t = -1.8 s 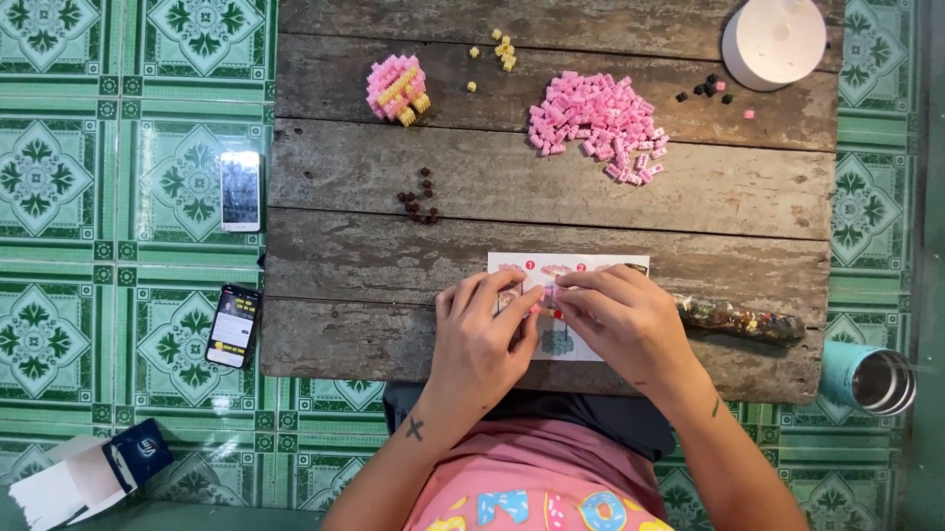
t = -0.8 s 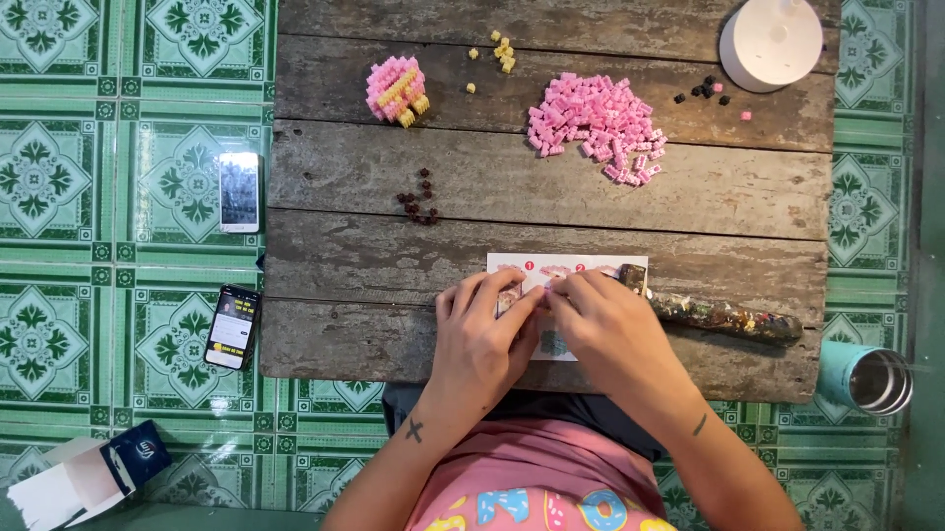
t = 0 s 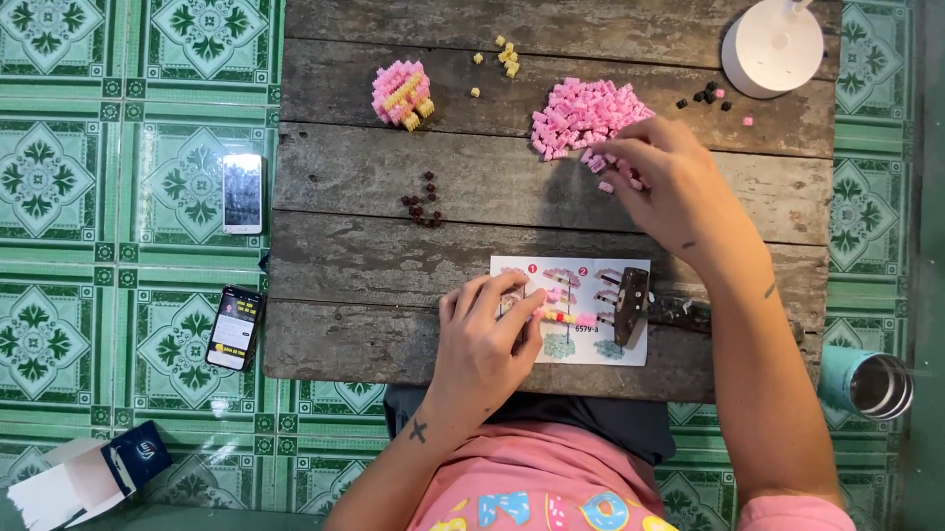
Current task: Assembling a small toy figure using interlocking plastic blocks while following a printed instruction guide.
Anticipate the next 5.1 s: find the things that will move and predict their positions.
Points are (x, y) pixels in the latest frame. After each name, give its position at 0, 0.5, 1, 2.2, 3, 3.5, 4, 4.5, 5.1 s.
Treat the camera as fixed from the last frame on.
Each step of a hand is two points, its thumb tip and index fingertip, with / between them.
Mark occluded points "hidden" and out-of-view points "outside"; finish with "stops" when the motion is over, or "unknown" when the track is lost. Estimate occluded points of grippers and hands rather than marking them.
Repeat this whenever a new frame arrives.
small pink brick: hidden hidden hidden (574, 298) (553, 299) (553, 299) hidden hidden hidden
small pink brick: hidden hidden hidden (605, 187) (605, 187) (605, 187) (605, 187) (606, 188) (576, 294)
right hand: (611, 176)/(601, 153) (638, 153)/(627, 140) (617, 155)/(612, 150) (578, 306)/(582, 303) (570, 299)/(564, 309) (569, 301)/(564, 309) (561, 302)/(559, 308) (610, 199)/(615, 189) (581, 305)/(582, 302)

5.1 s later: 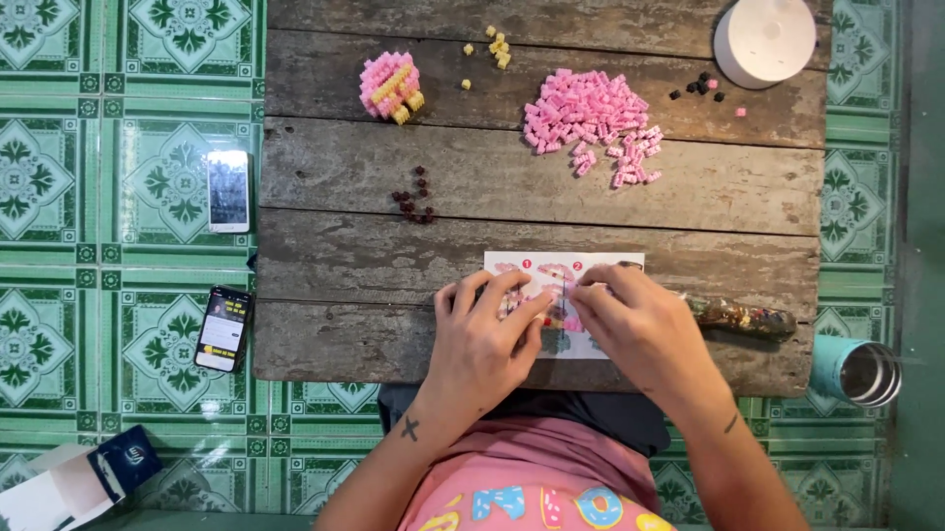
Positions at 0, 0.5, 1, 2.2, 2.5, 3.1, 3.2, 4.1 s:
small pink brick: hidden hidden hidden (579, 161) (579, 200) (579, 282) (578, 282) (567, 298)
right hand: (577, 300)/(578, 297) (571, 303)/(563, 310) (573, 304)/(565, 312) (592, 171)/(591, 175) (584, 257)/(577, 255) (595, 294)/(584, 287) (591, 293)/(583, 286) (576, 304)/(569, 306)

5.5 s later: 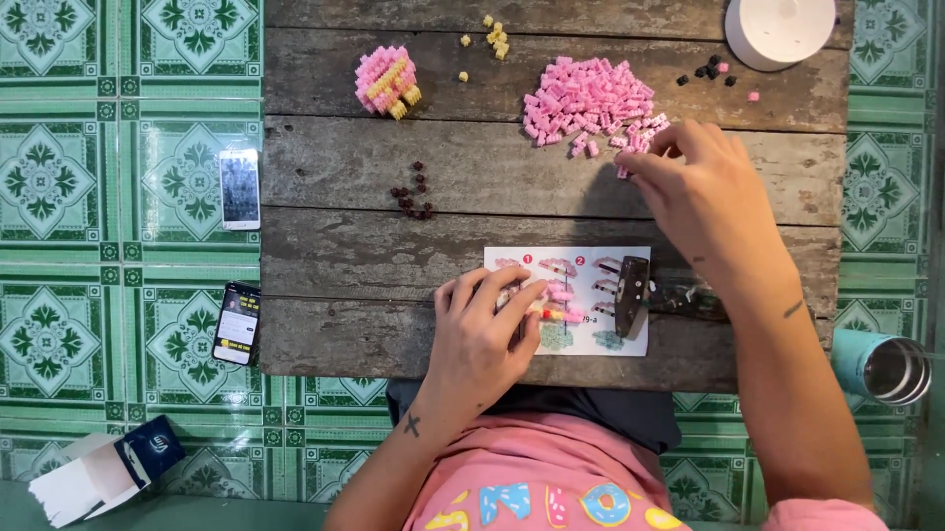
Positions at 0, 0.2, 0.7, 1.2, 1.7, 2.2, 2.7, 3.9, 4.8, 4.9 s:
flat pink block section with yellow and red stripe: (552, 305) (552, 306) (549, 306) (541, 233) (570, 125) (563, 145) (562, 147) (572, 146) stops
small pink brick: (622, 171) (617, 174) (626, 185) (622, 182) (626, 124) (614, 151) stops
left hand: (526, 310)/(543, 288) (526, 309)/(543, 286) (544, 320)/(536, 287) (537, 256)/(532, 210) (563, 143)/(552, 113) (580, 149)/(587, 121) (585, 151)/(598, 122) (586, 150)/(578, 130) stops
right hand: (630, 176)/(627, 159) (620, 177)/(630, 168) (624, 190)/(627, 185) (611, 183)/(617, 171) (618, 126)/(622, 120) (607, 154)/(614, 144) (602, 158)/(616, 142) (599, 162)/(607, 130) stops

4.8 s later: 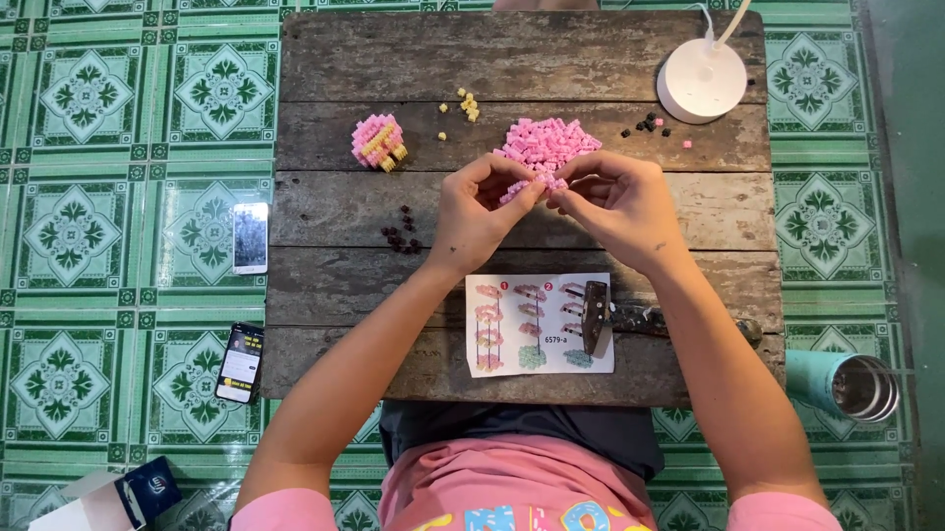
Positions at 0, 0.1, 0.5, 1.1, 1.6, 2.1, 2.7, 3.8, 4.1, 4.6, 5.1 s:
pink and yellow block figure body: (380, 142) (380, 142) (380, 142) (380, 142) (380, 142) (380, 142) (381, 140) (519, 192) stops
left hand: (544, 186)/(535, 177) (545, 188)/(537, 178) (547, 191)/(544, 179) (549, 193)/(546, 175) (531, 177)/(534, 170) (469, 146)/(474, 153) (393, 145)/(369, 101) (525, 211)/(519, 158) (528, 209)/(518, 159) (523, 207)/(517, 159) (523, 192)/(521, 157)
right hand: (554, 196)/(556, 177) (554, 195)/(556, 177) (557, 190)/(556, 178) (555, 183)/(559, 180) (548, 207)/(549, 196) (555, 192)/(556, 193) (558, 181)/(561, 185) (558, 181)/(559, 182) (550, 189)/(550, 183) stops

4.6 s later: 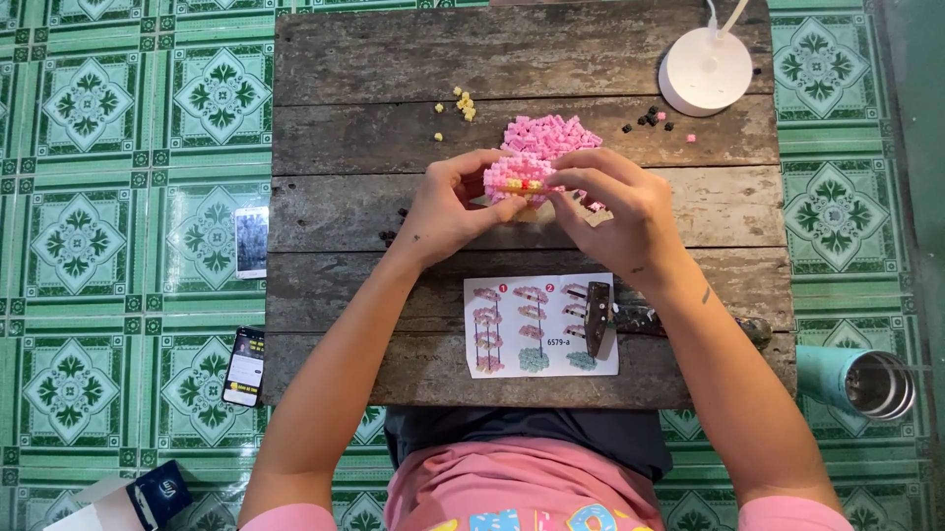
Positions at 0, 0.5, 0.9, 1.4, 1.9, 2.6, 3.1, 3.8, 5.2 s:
flat pink block section with yellow and red stripe: (520, 177) (518, 178) (527, 182) (534, 197) (529, 200) (525, 210) (534, 193) (540, 183) (544, 186)
pink and yellow block figure body: (515, 196) (517, 197) (525, 187) (531, 184) (527, 179) (523, 193) (533, 172) (539, 164) (541, 168)
left hand: (522, 207)/(515, 158) (521, 192)/(518, 156) (530, 202)/(529, 164) (530, 216)/(520, 179) (536, 211)/(516, 175) (552, 221)/(537, 171) (537, 217)/(518, 127) (540, 209)/(531, 142) (539, 217)/(532, 144)
right hand: (553, 189)/(547, 184) (556, 188)/(547, 187) (549, 196)/(556, 147) (541, 207)/(532, 163) (538, 206)/(544, 152) (540, 206)/(531, 173) (546, 197)/(555, 154) (558, 187)/(557, 144) (557, 190)/(558, 147)

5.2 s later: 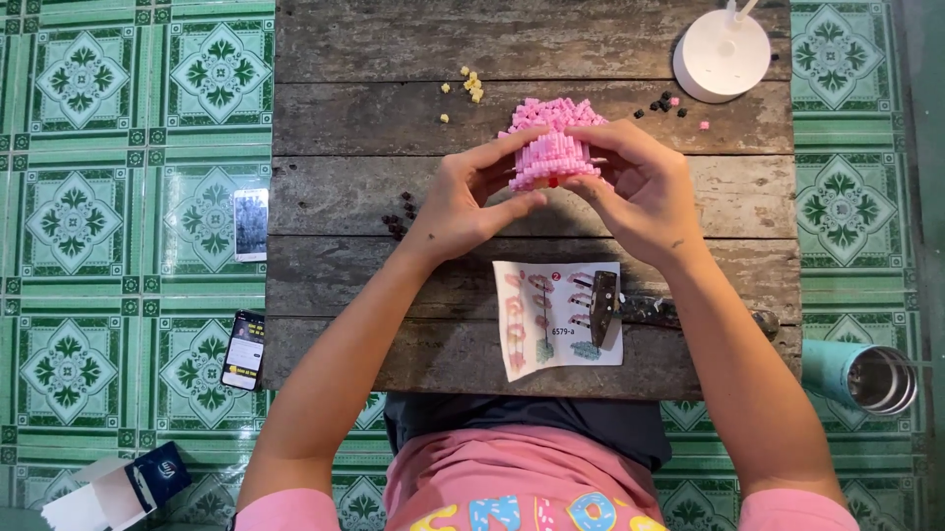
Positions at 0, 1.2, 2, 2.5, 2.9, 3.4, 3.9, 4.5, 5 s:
flat pink block section with yellow and red stripe: (552, 173) (560, 161) (553, 170) (548, 165) (547, 162) (360, 101) (354, 138) stops
pink and yellow block figure body: (551, 153) (559, 183) (553, 192) (546, 189) (545, 186) (366, 120) (361, 154) stops
printed instruction sheet: (557, 317) (557, 317) (557, 317) (557, 317) (557, 317) (557, 317) (557, 317) (524, 319) (516, 321)
left hand: (547, 205)/(542, 128) (547, 214)/(547, 147) (543, 208)/(542, 162) (541, 201)/(538, 152) (543, 200)/(538, 153) (369, 146)/(340, 102) (343, 180)/(342, 148) (503, 347)/(513, 322) (499, 350)/(535, 319)
right hand: (566, 176)/(568, 131) (546, 203)/(565, 144) (540, 209)/(561, 151) (550, 187)/(563, 154) (550, 189)/(558, 142) (612, 296)/(611, 245) (628, 322)/(642, 290) (642, 329)/(653, 300) (635, 317)/(643, 292)

